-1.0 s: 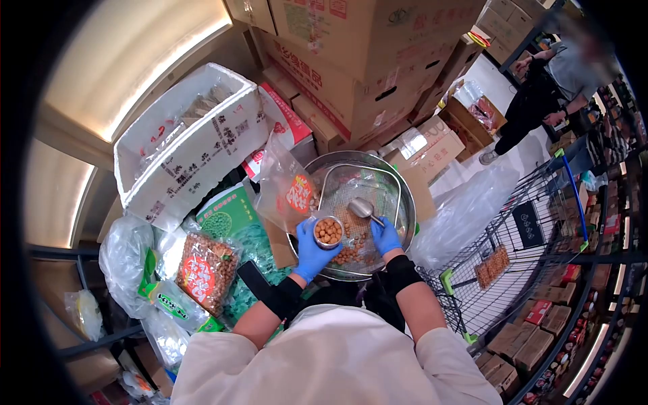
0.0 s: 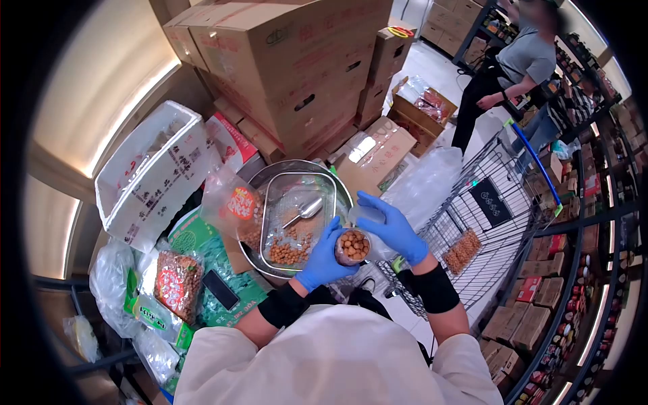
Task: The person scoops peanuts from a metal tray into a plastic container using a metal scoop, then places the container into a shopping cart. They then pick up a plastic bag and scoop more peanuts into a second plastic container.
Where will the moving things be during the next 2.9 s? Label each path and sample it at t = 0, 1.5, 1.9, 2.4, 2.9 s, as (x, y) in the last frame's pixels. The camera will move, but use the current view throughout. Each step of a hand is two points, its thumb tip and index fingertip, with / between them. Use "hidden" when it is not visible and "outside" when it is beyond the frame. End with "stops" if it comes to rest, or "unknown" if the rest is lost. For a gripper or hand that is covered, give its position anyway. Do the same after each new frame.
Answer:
clear plastic container of peanuts: (351, 247) (390, 287) (386, 266) (396, 253) (399, 232)
clear plastic lid: (367, 216) (405, 281) (401, 254) (429, 236) (420, 222)
left hand: (357, 264)/(347, 225) (373, 302)/(407, 261) (378, 288)/(395, 253) (378, 280)/(389, 247) (392, 258)/(383, 223)
right hand: (355, 225)/(356, 200) (392, 305)/(383, 269) (388, 265)/(389, 233) (414, 239)/(421, 215) (426, 207)/(425, 203)

